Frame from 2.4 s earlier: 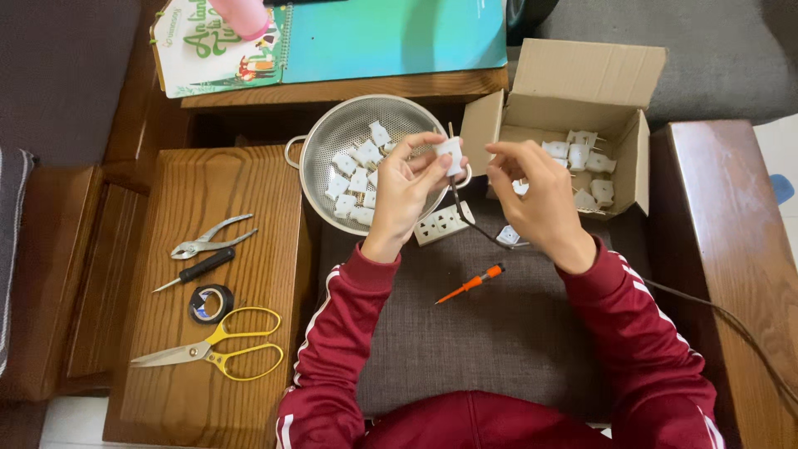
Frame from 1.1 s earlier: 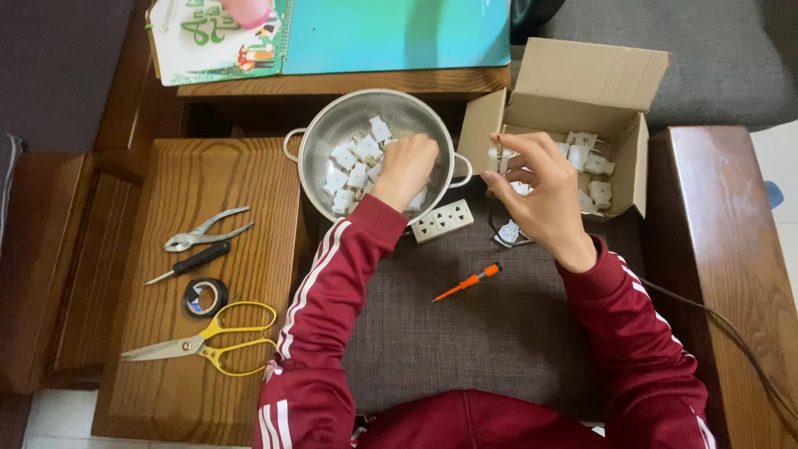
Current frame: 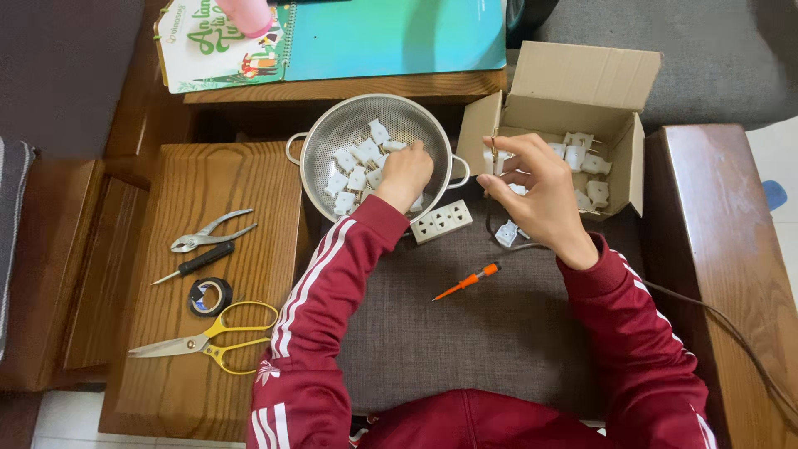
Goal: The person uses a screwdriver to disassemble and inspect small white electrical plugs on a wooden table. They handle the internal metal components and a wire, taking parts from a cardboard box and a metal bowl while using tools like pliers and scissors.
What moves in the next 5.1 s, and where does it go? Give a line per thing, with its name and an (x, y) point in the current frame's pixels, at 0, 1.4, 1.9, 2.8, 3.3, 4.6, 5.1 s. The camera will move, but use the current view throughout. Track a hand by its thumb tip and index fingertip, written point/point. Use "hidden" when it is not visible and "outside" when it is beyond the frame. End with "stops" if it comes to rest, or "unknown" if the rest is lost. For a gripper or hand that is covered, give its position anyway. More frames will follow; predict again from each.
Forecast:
dark cord with metal pins: (511, 249) (507, 259) (494, 266) (452, 211) (535, 256) (499, 259) (555, 258)
white plug casing half: (489, 160) (483, 169) (475, 199) (461, 258) (430, 287) stops
white plug casing half: (501, 162) (496, 169) (466, 185) (435, 178) (436, 178) (423, 175) (423, 178)
left hand: (421, 161)/(419, 165) (449, 242)/(449, 246) (455, 173)/(464, 160) (449, 170)/(454, 157) (452, 173)/(454, 160) (450, 168)/(449, 157) (451, 174)/(448, 166)
right hand: (483, 176)/(490, 137) (479, 185)/(481, 145) (458, 201)/(455, 166) (465, 265)/(458, 256) (432, 294)/(427, 278) (468, 194)/(471, 188) (441, 220)/(433, 216)

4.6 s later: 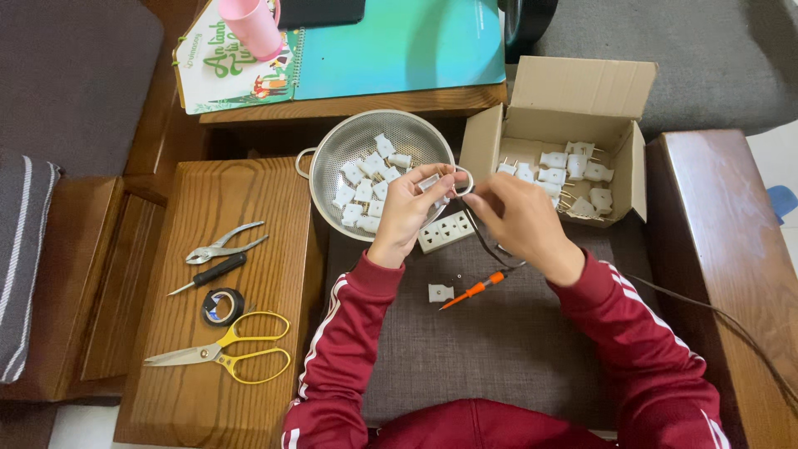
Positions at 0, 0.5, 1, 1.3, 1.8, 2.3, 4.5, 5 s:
dark cord with metal pins: (505, 263) (560, 262) (568, 263) (567, 262) (525, 269) (570, 264) (526, 270) (525, 271)
white plug casing half: (429, 183) (429, 187) (434, 190) (421, 225) (404, 271) (413, 276) stops
left hand: (454, 176)/(454, 165) (456, 181)/(453, 174) (462, 182)/(457, 178) (465, 185)/(461, 181) (458, 187)/(458, 176) (459, 189)/(460, 178) (465, 190)/(465, 179) (467, 195)/(470, 177)
right hand: (472, 201)/(476, 195) (447, 226)/(439, 222) (459, 209)/(443, 205) (454, 223)/(442, 221) (431, 291)/(415, 280) (537, 334)/(482, 292) unknown

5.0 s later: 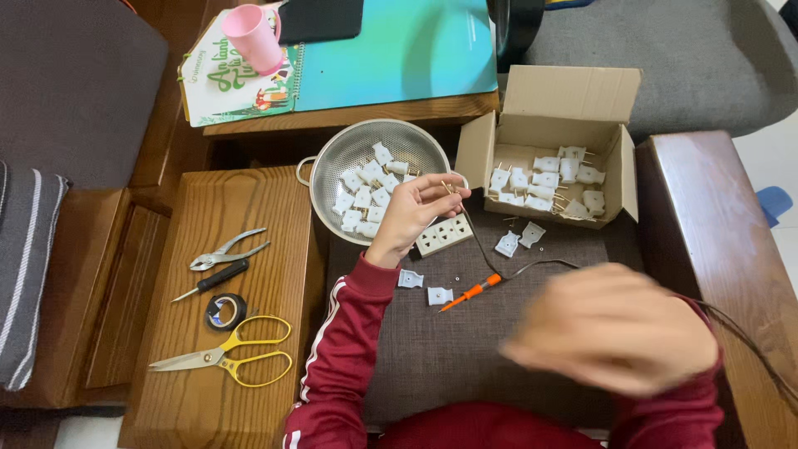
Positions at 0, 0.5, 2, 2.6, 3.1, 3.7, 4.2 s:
orange screwdriver: (475, 291) (479, 291) (535, 160) (523, 189) stops
right hand: (541, 373)/(522, 360) (470, 310)/(470, 310) (536, 167)/(527, 149) (526, 187)/(522, 181) (521, 186)/(519, 185) (529, 186)/(523, 185) (537, 176)/(529, 164)

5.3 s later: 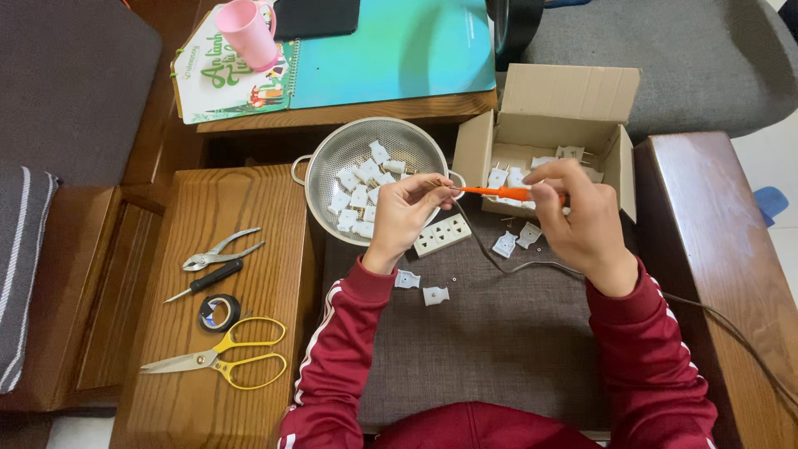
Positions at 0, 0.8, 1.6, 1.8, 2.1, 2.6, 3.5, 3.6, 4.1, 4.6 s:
orange screwdriver: (516, 193) (472, 213) (532, 194) (547, 182) (532, 188) (524, 187) (522, 183) (520, 181) (517, 175) (514, 180)
dark cord with metal pins: (516, 268) (625, 281) (515, 264) (514, 265) stops
left hand: (451, 188)/(452, 182) (454, 185)/(456, 178) (435, 176)/(441, 168) (440, 178)/(446, 172) (450, 184)/(454, 177) (450, 185)/(455, 177) (452, 187)/(456, 180) (448, 183)/(452, 178) (446, 181)/(450, 177) (443, 179)/(448, 176)
right hand: (535, 185)/(536, 174) (462, 216)/(463, 213) (539, 182)/(517, 167) (552, 171)/(543, 171) (525, 184)/(530, 177) (518, 181)/(523, 177) (530, 171)/(535, 176) (532, 175)/(535, 171) (529, 174)/(532, 167) (524, 168)/(528, 180)

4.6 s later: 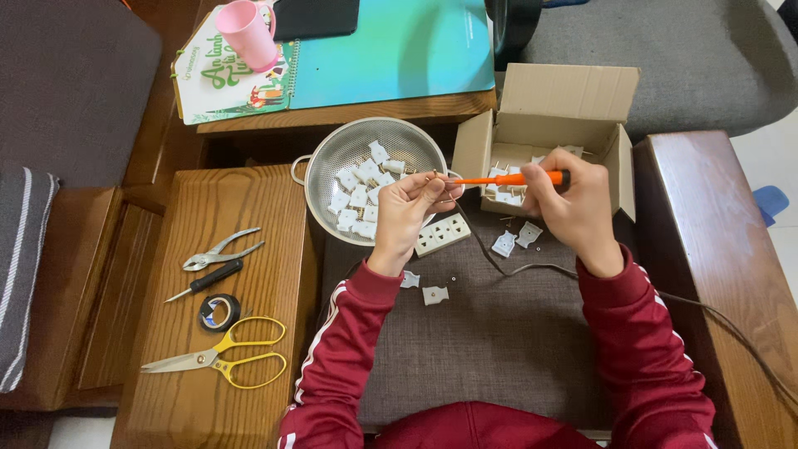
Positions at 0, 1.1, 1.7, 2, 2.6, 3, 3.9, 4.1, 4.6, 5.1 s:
orange screwdriver: (511, 180) (509, 181) (506, 179) (506, 179) (506, 179) (506, 183) (472, 196) (475, 197) (482, 189) (479, 195)
left hand: (441, 179)/(446, 176) (440, 178)/(446, 177) (438, 177)/(444, 175) (439, 178)/(443, 172) (443, 180)/(445, 169) (442, 181)/(445, 173) (439, 179)/(444, 174) (424, 169)/(434, 163) (435, 181)/(447, 168) (462, 196)/(456, 181)
right hand: (521, 168)/(526, 180) (522, 169)/(525, 171) (510, 178)/(512, 167) (508, 177)/(513, 166) (511, 180)/(514, 171) (509, 184)/(512, 171) (462, 212)/(465, 206) (469, 208)/(468, 206) (471, 198)/(471, 198) (471, 203)/(469, 207)

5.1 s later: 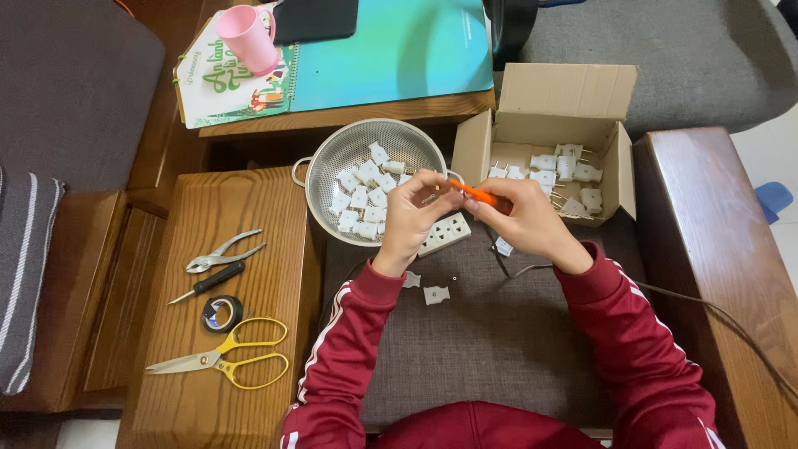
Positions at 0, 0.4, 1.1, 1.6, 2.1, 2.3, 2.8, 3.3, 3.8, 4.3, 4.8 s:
orange screwdriver: (478, 195) (474, 198) (476, 189) (482, 186) (474, 186) (474, 186) (473, 182) (493, 179) (497, 182) (512, 176) (502, 174)
left hand: (461, 196)/(455, 181) (464, 195)/(461, 187) (462, 195)/(459, 179) (464, 195)/(460, 180) (461, 189)/(457, 180) (460, 189)/(454, 181) (450, 179)/(454, 170) (434, 175)/(438, 166) (437, 180)/(440, 171) (447, 185)/(449, 177) (439, 178)/(439, 169)
right hand: (469, 203)/(467, 207) (470, 210)/(466, 215) (467, 201)/(465, 207) (467, 198)/(464, 201) (465, 200)/(460, 191) (468, 199)/(464, 192) (465, 193)/(460, 187) (491, 182)/(486, 172) (497, 184)/(488, 179) (515, 172)/(524, 159) (525, 169)/(515, 151)

